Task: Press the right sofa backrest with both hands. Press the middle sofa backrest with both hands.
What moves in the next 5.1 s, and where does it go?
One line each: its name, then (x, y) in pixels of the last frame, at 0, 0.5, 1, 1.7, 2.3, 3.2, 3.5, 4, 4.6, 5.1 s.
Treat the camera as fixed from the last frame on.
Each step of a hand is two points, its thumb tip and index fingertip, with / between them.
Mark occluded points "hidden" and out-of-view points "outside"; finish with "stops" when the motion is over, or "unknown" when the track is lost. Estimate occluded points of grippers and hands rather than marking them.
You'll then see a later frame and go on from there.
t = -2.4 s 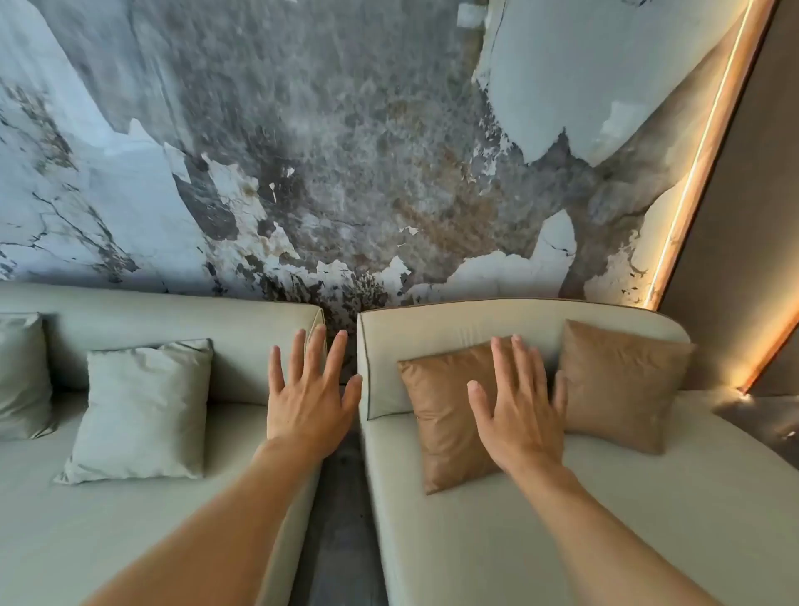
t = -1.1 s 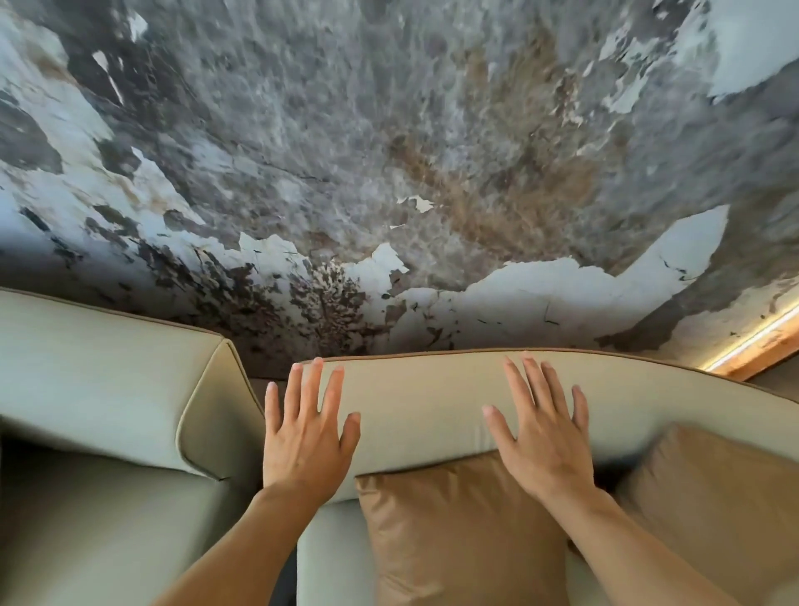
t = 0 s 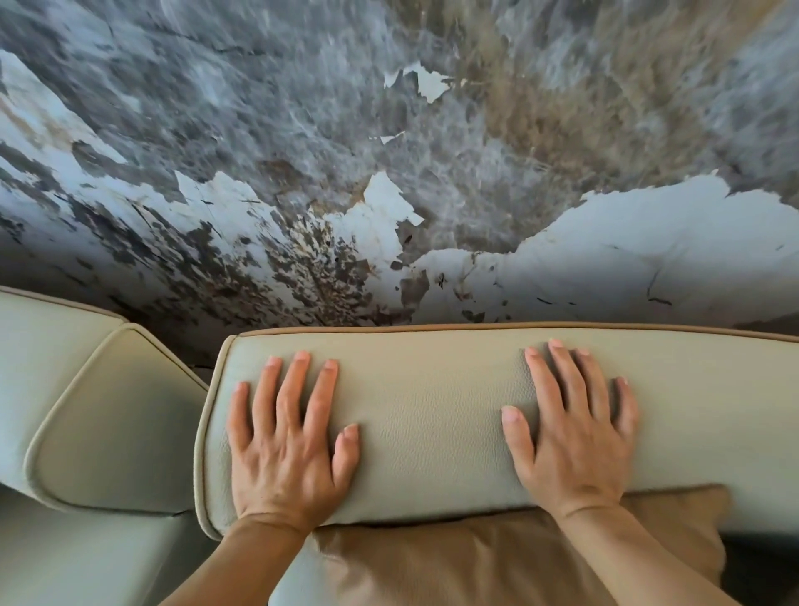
beige chaise sofa section: (499, 456) (482, 414) (483, 375) (497, 357) (497, 347) (410, 432) stops
left hand: (345, 418)/(319, 360) (364, 353)/(342, 306) (385, 300)/(367, 259) (398, 269)/(382, 233) (399, 267)/(385, 232) (110, 389)/(134, 174) unknown
right hand: (511, 403)/(537, 351) (514, 347)/(542, 306) (521, 302)/(549, 268) (524, 278)/(552, 248) (524, 278)/(549, 248) (666, 506)/(714, 239) unknown

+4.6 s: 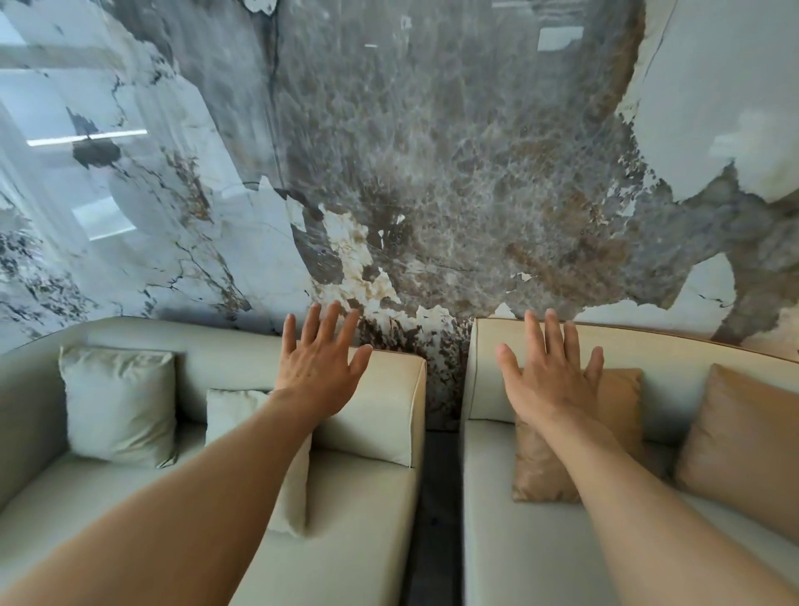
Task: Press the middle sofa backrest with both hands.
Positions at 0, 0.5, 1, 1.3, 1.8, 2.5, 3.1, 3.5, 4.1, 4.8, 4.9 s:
beige sofa section with curved armrest: (187, 444) (187, 444) (187, 444) (187, 444) (258, 392) (266, 400) (273, 395) (275, 391) (280, 386) stops
left hand: (365, 342)/(353, 303) (251, 326)/(251, 295) (271, 331)/(272, 311) (305, 355)/(304, 337) (321, 360)/(321, 345) (322, 361)/(320, 346) (327, 351)/(324, 337) (331, 344)/(327, 331) (336, 335)/(331, 322) stops
right hand: (505, 343)/(532, 309) (351, 323)/(381, 295) (337, 332)/(360, 312) (360, 359)/(379, 344) (356, 367)/(374, 355) (362, 368)/(378, 355) (367, 356)/(382, 344) (370, 348)/(384, 336) (373, 335)/(386, 324) stops

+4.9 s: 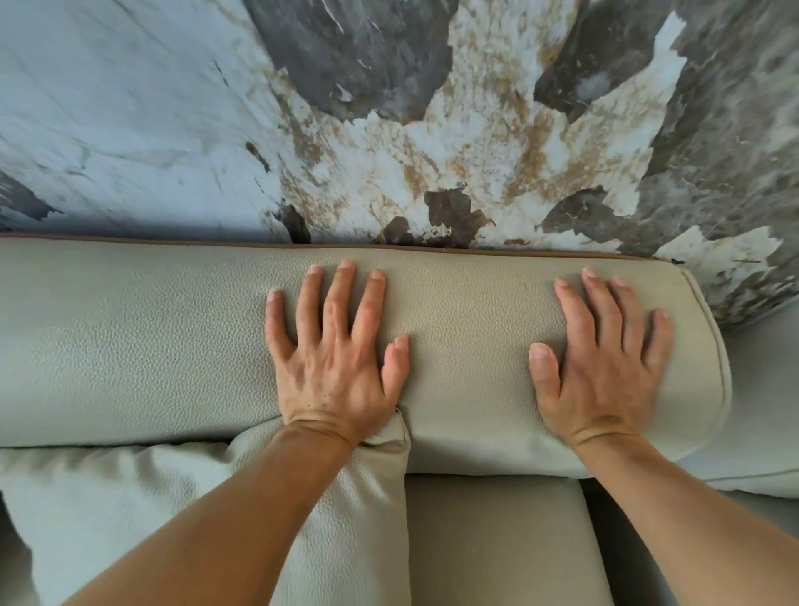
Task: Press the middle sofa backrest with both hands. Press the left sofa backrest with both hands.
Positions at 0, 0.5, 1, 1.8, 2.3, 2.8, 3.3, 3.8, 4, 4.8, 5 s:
beige sofa section with curved armrest: (225, 400) outside outside outside outside outside (183, 439) (175, 454) (151, 456) (65, 428) (44, 421)
left hand: (395, 329)/(365, 276) (402, 371)/(374, 311) outside unknown
right hand: (537, 330)/(568, 278) (548, 368)/(578, 313) outside/(580, 554) unknown

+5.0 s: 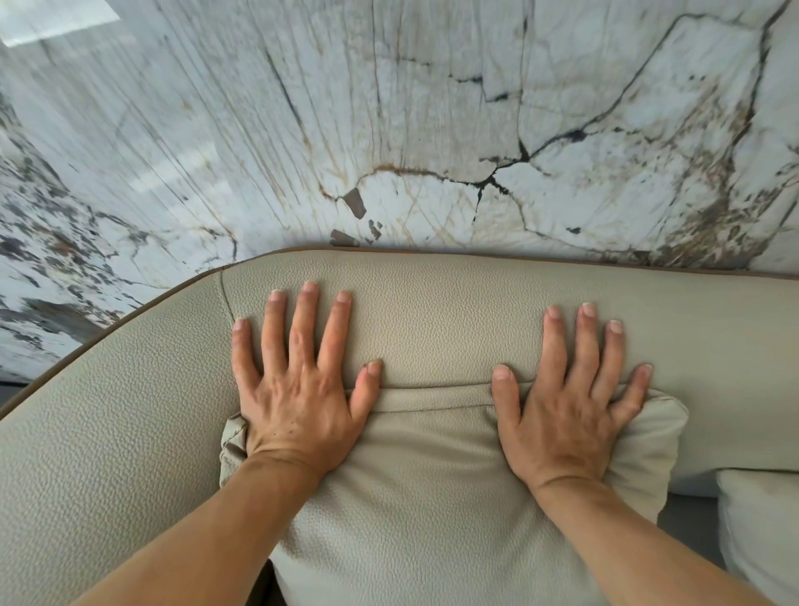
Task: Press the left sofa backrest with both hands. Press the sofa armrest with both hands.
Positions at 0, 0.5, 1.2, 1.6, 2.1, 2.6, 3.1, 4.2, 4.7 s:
beige sofa section with curved armrest: (693, 469) outside outside outside outside outside outside outside outside

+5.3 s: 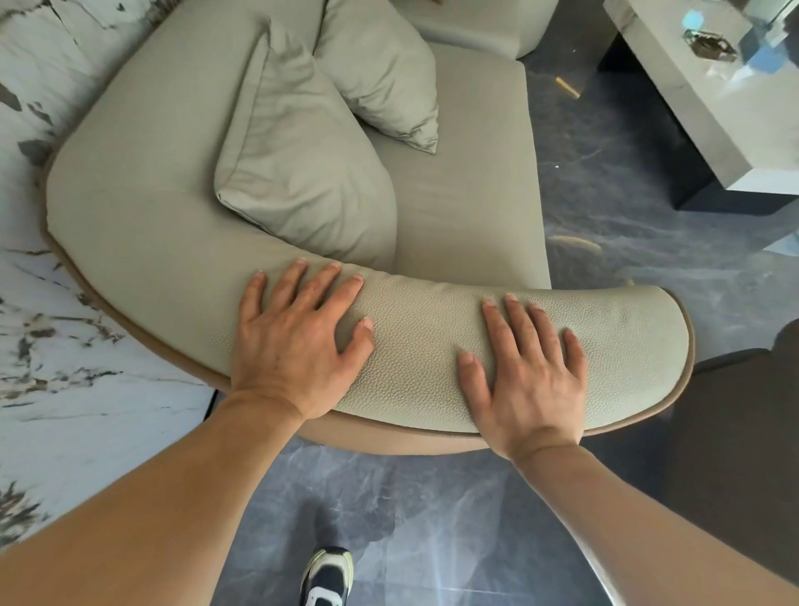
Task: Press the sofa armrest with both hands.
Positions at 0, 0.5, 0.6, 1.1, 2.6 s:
beige sofa section with curved armrest: (422, 206) (425, 183) (427, 176) (428, 150) outside
left hand: (362, 321)/(350, 279) (373, 270)/(361, 237) (375, 260)/(363, 228) (376, 227)/(365, 200) outside
right hand: (467, 351)/(491, 305) (468, 299)/(491, 261) (468, 288)/(491, 252) (465, 255)/(488, 225) outside

